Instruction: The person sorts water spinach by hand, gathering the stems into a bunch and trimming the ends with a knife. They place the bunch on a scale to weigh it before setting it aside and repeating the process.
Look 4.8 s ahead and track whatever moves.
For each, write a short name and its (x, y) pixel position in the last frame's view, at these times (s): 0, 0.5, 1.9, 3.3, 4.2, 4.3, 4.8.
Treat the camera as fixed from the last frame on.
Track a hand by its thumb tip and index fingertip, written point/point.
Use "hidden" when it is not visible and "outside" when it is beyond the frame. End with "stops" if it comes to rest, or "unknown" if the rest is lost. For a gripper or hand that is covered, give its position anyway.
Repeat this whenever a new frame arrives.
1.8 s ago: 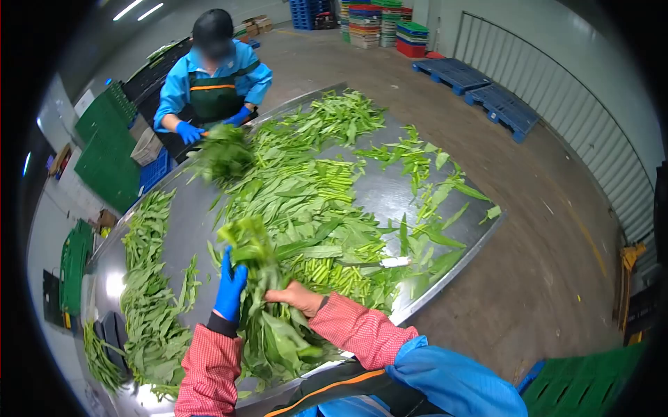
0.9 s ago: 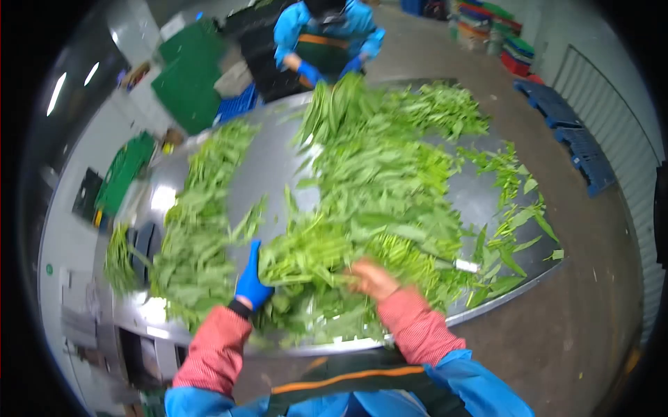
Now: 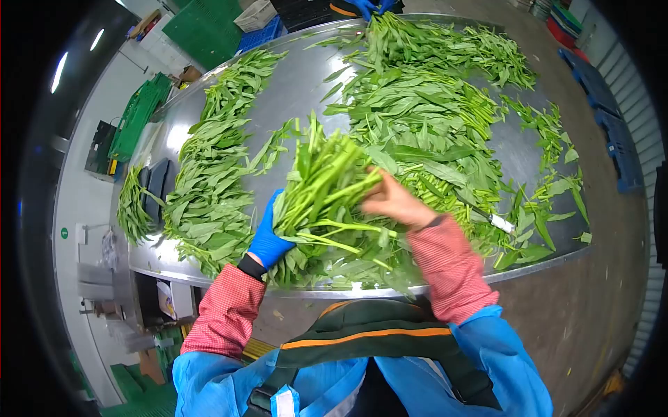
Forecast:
bunch of water spinach: (318, 195) (329, 204) (274, 221) (305, 196) (311, 202) stops
left hand: (308, 236)/(285, 191) (300, 249)/(294, 205) (259, 242)/(272, 232) (292, 239)/(283, 208) (278, 229)/(267, 195) (279, 228)/(276, 190) (271, 232)/(269, 192)
right hand: (365, 208)/(365, 179) (389, 173)/(392, 148) (416, 148)/(411, 149) (370, 178)/(374, 165) (371, 165)/(382, 157) (335, 186)/(359, 163) (380, 174)/(393, 146)

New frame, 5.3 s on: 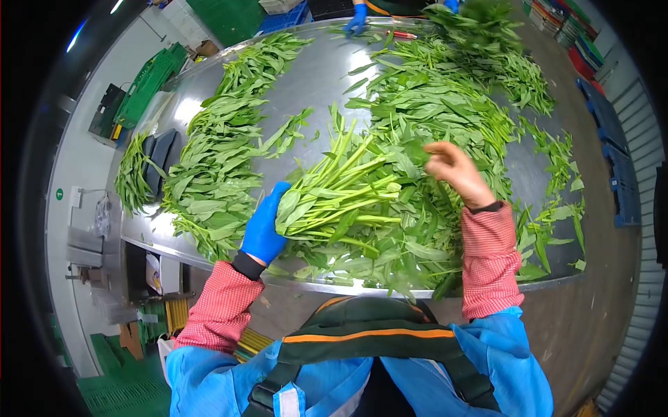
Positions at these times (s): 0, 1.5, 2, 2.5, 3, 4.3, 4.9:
bunch of water spinach: (329, 198) (329, 209) (342, 208) (342, 207) (337, 217) (343, 192) (320, 195)
left hand: (295, 221)/(287, 184) (296, 231)/(290, 196) (310, 231)/(303, 194) (310, 231)/(299, 194) (311, 249)/(304, 208) (318, 217)/(305, 182) (301, 233)/(300, 201)
right hand: (435, 161)/(431, 146) (439, 174)/(444, 178) (400, 177)/(398, 173) (395, 181)/(395, 175) (456, 160)/(457, 157) (376, 193)/(379, 189) (384, 212)/(383, 202)

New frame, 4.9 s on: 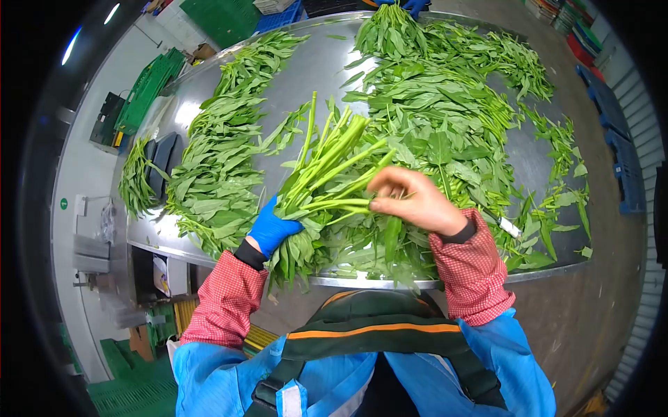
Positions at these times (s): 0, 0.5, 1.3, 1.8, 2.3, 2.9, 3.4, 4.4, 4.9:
bunch of water spinach: (318, 188) (326, 196) (288, 198) (288, 209) (292, 204) (307, 203) (285, 202) (290, 211) (283, 195)
left hand: (301, 226)/(299, 195) (301, 237)/(302, 196) (274, 240)/(287, 223) (265, 250)/(282, 232) (275, 250)/(293, 234) (297, 249)/(309, 230) (273, 242)/(289, 229) (272, 250)/(294, 229) (267, 234)/(293, 215)
right hand: (380, 200)/(379, 190) (398, 191)/(394, 180) (400, 170)/(409, 167) (361, 188)/(357, 181) (406, 122)/(407, 111) (344, 184)/(355, 166) (397, 185)/(403, 173) (411, 131)/(406, 134) (342, 218)/(334, 186)

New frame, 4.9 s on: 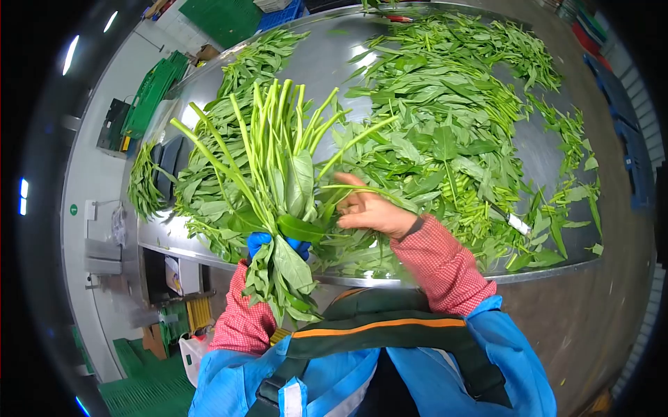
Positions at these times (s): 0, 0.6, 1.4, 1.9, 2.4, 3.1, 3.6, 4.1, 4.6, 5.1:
bunch of water spinach: (282, 198) (283, 202) (315, 201) (376, 207) (367, 208) (344, 180) (293, 155) (289, 209) (303, 213) (292, 221)
left hand: (267, 237)/(293, 217) (267, 238)/(293, 224) (304, 247)/(321, 227) (344, 237)/(342, 192) (307, 207)/(289, 169) (357, 192)/(350, 171) (317, 225)/(296, 197) (285, 240)/(305, 232) (307, 267)/(322, 254) (305, 274)/(316, 256)
right hand: (341, 220)/(334, 187) (401, 186)/(410, 187) (390, 171)/(346, 181) (430, 140)/(384, 138) (426, 138)/(383, 139) (366, 146)/(341, 132) (304, 76)/(305, 45) (292, 259)/(276, 252) (319, 257)/(329, 258) (294, 258)/(311, 258)

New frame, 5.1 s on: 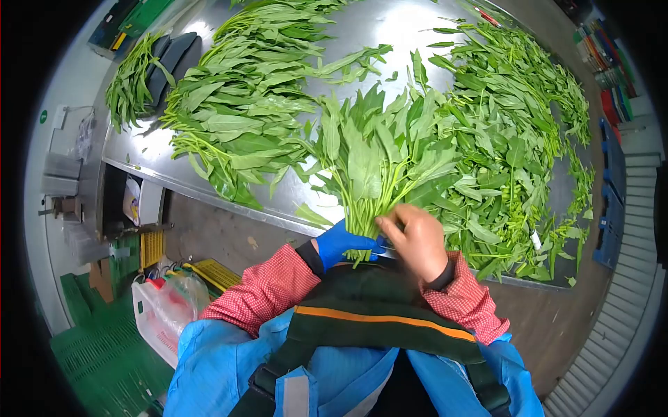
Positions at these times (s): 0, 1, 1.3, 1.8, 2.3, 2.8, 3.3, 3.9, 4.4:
bunch of water spinach: (371, 172) (370, 171) (370, 174) (359, 177) (359, 183) (361, 178) (362, 181) (359, 177) (368, 185)
left hand: (378, 243)/(387, 222) (369, 245)/(377, 232) (368, 234)/(374, 238) (370, 223)/(383, 223) (351, 223)/(375, 225) (366, 244)/(380, 257) (369, 240)/(378, 228) (367, 238)/(375, 225) (376, 244)/(383, 228)
right hand: (379, 223)/(395, 226) (371, 240)/(377, 235) (359, 264)/(363, 257) (407, 248)/(403, 227) (398, 241)/(396, 236) (357, 284)/(348, 277) (398, 258)/(404, 257) (413, 212)/(408, 218) (384, 239)/(392, 244)

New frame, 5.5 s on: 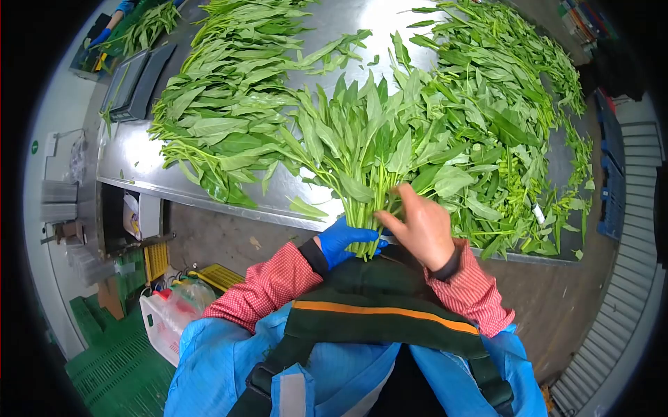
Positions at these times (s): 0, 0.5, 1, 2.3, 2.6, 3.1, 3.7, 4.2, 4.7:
bunch of water spinach: (360, 167) (356, 169) (362, 168) (364, 166) (362, 164) (369, 151) (346, 163) (378, 192) (365, 198)
left hand: (377, 234)/(383, 214) (368, 226)/(384, 218) (378, 238)/(388, 228) (362, 227)/(368, 224) (361, 219)/(368, 219) (343, 219)/(349, 222) (359, 224)/(367, 224) (304, 212)/(301, 191) (294, 204)/(286, 187)
right hand: (387, 212)/(398, 202) (397, 189)/(396, 189) (372, 238)/(369, 235) (370, 213)/(368, 215) (372, 220)/(369, 217) (412, 182)/(403, 180) (353, 209)/(371, 218) (398, 177)/(374, 179) (387, 172)/(372, 168)

